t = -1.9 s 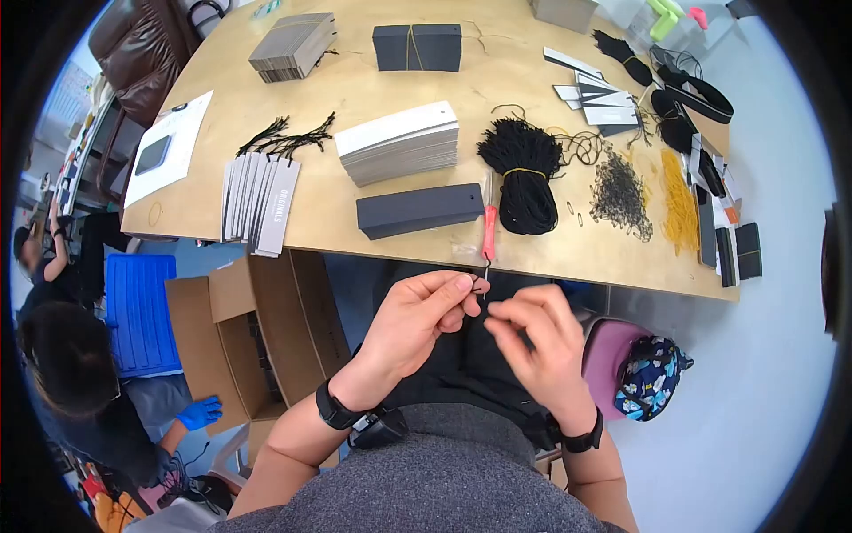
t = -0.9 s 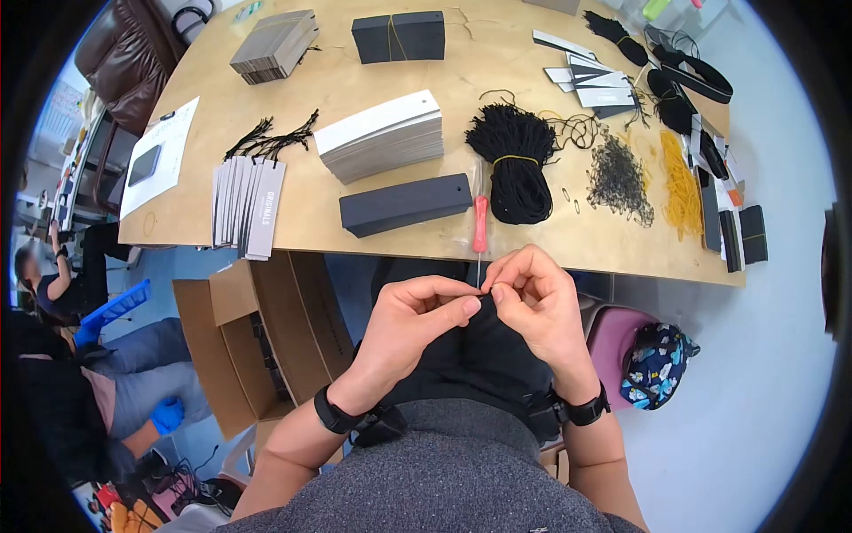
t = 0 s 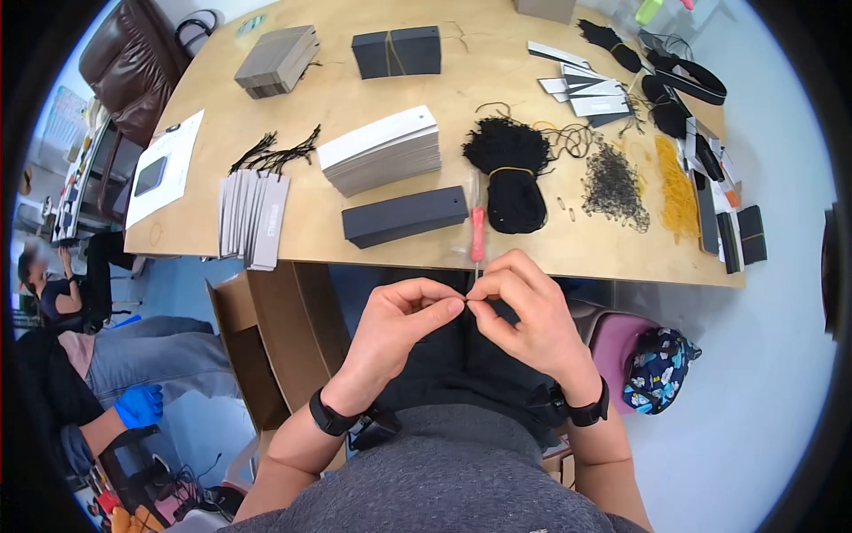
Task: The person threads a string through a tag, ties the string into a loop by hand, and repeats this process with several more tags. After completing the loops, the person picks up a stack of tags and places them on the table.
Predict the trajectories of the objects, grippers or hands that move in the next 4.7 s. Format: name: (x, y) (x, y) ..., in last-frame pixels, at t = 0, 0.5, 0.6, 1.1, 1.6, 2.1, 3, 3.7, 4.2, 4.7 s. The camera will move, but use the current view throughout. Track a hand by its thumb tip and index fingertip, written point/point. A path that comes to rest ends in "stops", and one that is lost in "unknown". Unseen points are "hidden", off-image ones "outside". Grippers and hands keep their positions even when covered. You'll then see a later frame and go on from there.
black string: (466, 301) (423, 326) (420, 325) (441, 281) (443, 286) (448, 287) (448, 292) (457, 297) (472, 299) (465, 300)
small black safety pin: (571, 215) (572, 213) (570, 215) (482, 298) (457, 299) (456, 292) (468, 281) (482, 274) (474, 297) (471, 292)
left hand: (455, 305)/(457, 296) (444, 287)/(445, 281) (439, 283)/(441, 278) (440, 282)/(440, 283) (435, 285)/(439, 287) (434, 282)/(440, 286) (431, 295)/(442, 292) (440, 294)/(454, 293) (457, 305)/(464, 290) (454, 298)/(465, 298)
right hand: (475, 307)/(482, 294) (578, 221)/(581, 218) (580, 220)/(583, 219) (486, 295)/(485, 299) (462, 289)/(456, 301) (458, 295)/(460, 293) (482, 290)/(485, 282) (493, 290)/(504, 282) (478, 306)/(488, 300) (478, 306)/(480, 290)

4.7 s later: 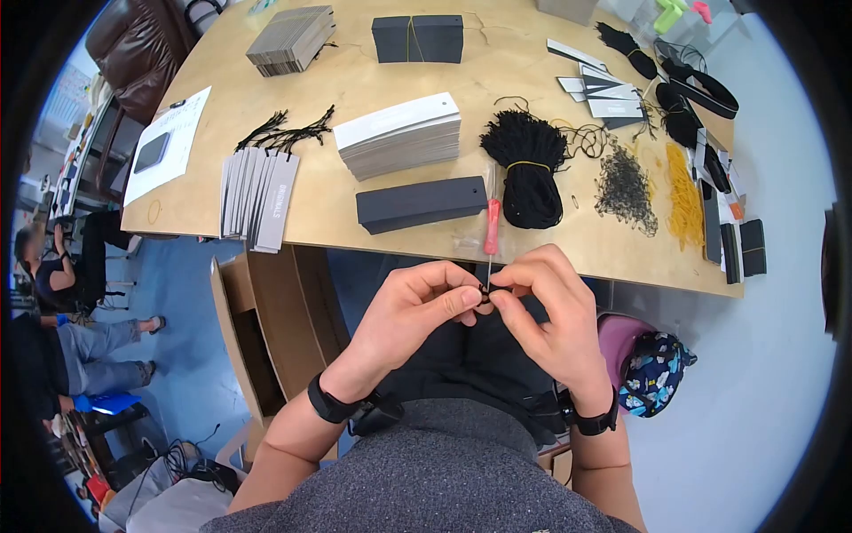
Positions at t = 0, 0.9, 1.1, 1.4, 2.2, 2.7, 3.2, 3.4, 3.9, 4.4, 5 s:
small black safety pin: (490, 285) (477, 296) (489, 279) (477, 286) (472, 291) hidden hidden hidden hidden (517, 286) (487, 277)
left hand: (472, 290)/(481, 290) (469, 303)/(468, 297) (466, 294)/(469, 287) (462, 292)/(472, 284) (461, 300)/(465, 286) (468, 305)/(480, 292) (468, 304)/(479, 289) (469, 302)/(480, 288) (468, 304)/(475, 294) (486, 300)/(489, 295) (469, 292)/(470, 279)
right hand: (496, 299)/(500, 284) (490, 301)/(497, 294) (496, 292)/(501, 280) (486, 298)/(492, 289) (475, 300)/(484, 291) (485, 307)/(493, 298) (495, 302)/(501, 294) (498, 300)/(505, 292) (511, 298)/(523, 289) (518, 296)/(526, 283) (490, 285)/(493, 273)

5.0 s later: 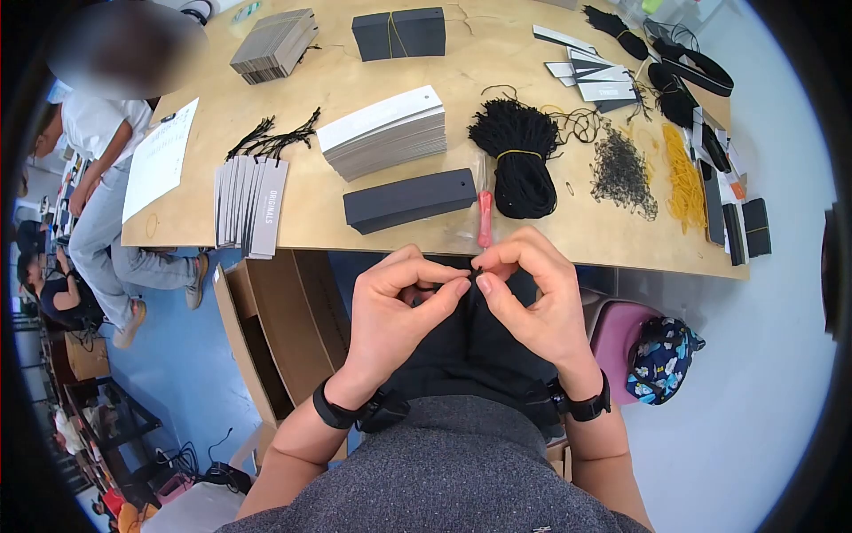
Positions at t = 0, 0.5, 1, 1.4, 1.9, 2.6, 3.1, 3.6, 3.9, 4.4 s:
black string: (473, 274) (472, 275) (471, 275) (451, 279) (430, 282) (437, 287) (435, 294) (442, 284) (437, 290) (422, 284)
small black safety pin: (478, 272) (476, 272) (475, 273) (475, 273) (481, 272) hidden hidden hidden hidden (497, 271)
right hand: (482, 279)/(484, 267) (481, 281)/(479, 266) (481, 280)/(483, 269) (482, 280)/(485, 269) (485, 282)/(487, 265) (481, 285)/(482, 275) (483, 290)/(487, 276) (485, 288)/(490, 279) (472, 296)/(484, 285) (495, 277)/(507, 267)

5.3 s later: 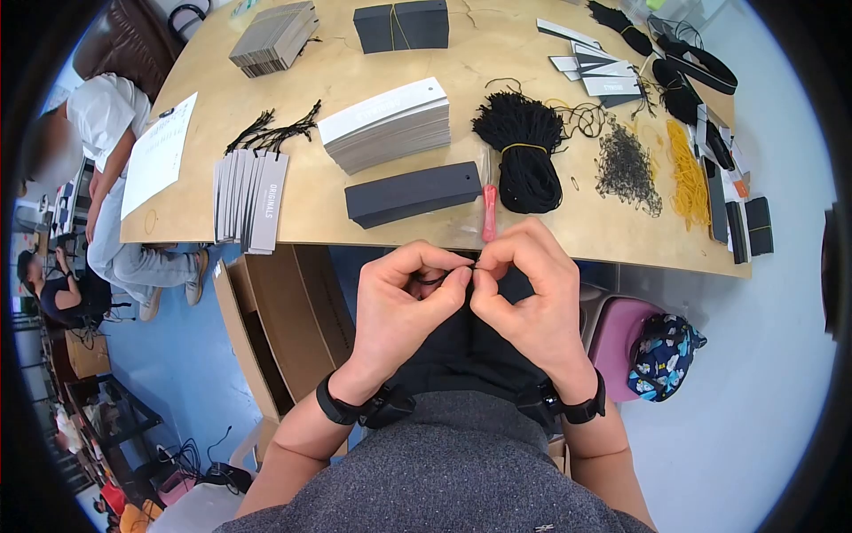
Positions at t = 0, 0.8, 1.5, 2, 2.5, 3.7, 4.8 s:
black string: (439, 277) (447, 276) (457, 271) (531, 277) (496, 301) (509, 315) (527, 339)
small black safety pin: (475, 265) (483, 270) (497, 266) (551, 279) hidden hidden hidden
left hand: (464, 272)/(464, 264) (474, 275)/(475, 268) (471, 278)/(477, 266) (449, 286)/(452, 279) (479, 304)/(489, 293) (432, 187)/(431, 149) (432, 198)/(436, 153)
right hand: (481, 275)/(491, 265) (490, 278)/(500, 271) (508, 269)/(516, 261) (547, 282)/(554, 280) (495, 320)/(491, 264) (510, 322)/(512, 319) (529, 345)/(530, 341)

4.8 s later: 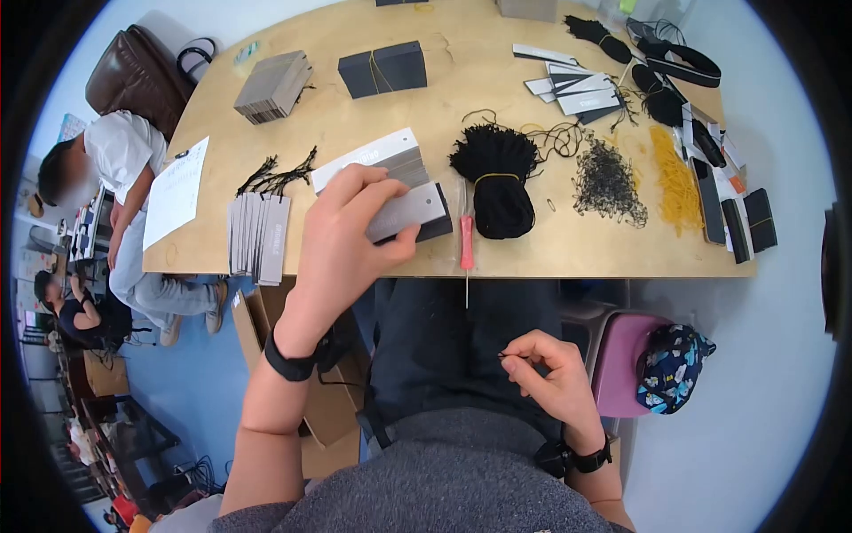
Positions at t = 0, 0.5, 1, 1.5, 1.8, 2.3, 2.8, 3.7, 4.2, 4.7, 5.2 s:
black string: (503, 356) (507, 348) (475, 339) (470, 307) (473, 314) (453, 349) (452, 351) (458, 346) (526, 344) (260, 163) (268, 184)
grey paper tag: (407, 212) (453, 311) (451, 308) (452, 299) (451, 309) (435, 346) (434, 348) (437, 342) (442, 365) (255, 199) (275, 234)
left hand: (402, 233)/(400, 194) (455, 326)/(454, 296) (454, 320)/(456, 303) (459, 310)/(463, 291) (454, 316)/(460, 302) (439, 352)/(455, 336) (437, 356)/(452, 342) (441, 351)/(454, 334) (425, 368)/(448, 347) (262, 223)/(250, 172) (283, 239)/(273, 204)
right hand: (505, 361)/(507, 358) (510, 351)/(511, 347) (473, 345)/(475, 341) (474, 319)/(479, 313) (480, 322)/(484, 318) (488, 327)/(480, 304) (473, 325)/(474, 336) (458, 359)/(460, 347) (551, 320)/(554, 328) (480, 360)/(468, 328) (496, 319)/(492, 303)

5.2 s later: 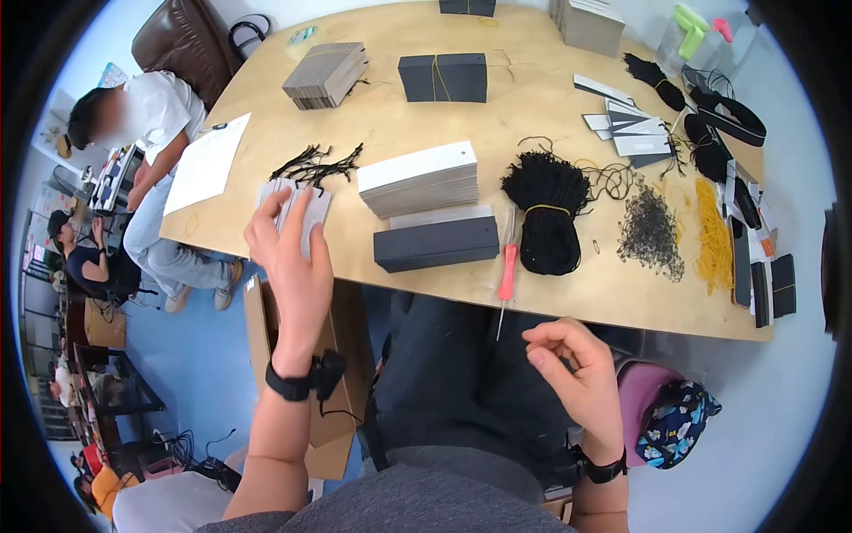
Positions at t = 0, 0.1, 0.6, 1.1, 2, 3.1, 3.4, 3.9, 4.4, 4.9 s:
grey paper tag: (441, 216) (441, 216) (441, 216) (437, 217) (419, 167) stops
black string: hidden hidden hidden hidden hidden (513, 332) (510, 324) (510, 355) (506, 345) (515, 364)
left hand: (315, 234)/(312, 195) (337, 250)/(341, 216) (356, 247)/(371, 230) (353, 254)/(380, 226) (359, 202)/(385, 172) (517, 306)/(539, 318) (503, 323)/(524, 335) (504, 361)/(508, 374) (504, 354)/(514, 360) (513, 370)/(516, 380)
right hand: (528, 358)/(527, 340) (545, 334)/(546, 318) (537, 207)/(529, 195) (503, 215)/(501, 209) (538, 185)/(537, 170) (481, 419)/(481, 408) (542, 357)/(552, 341) (525, 351)/(529, 345) (527, 355)/(534, 351) (520, 360)/(528, 356)

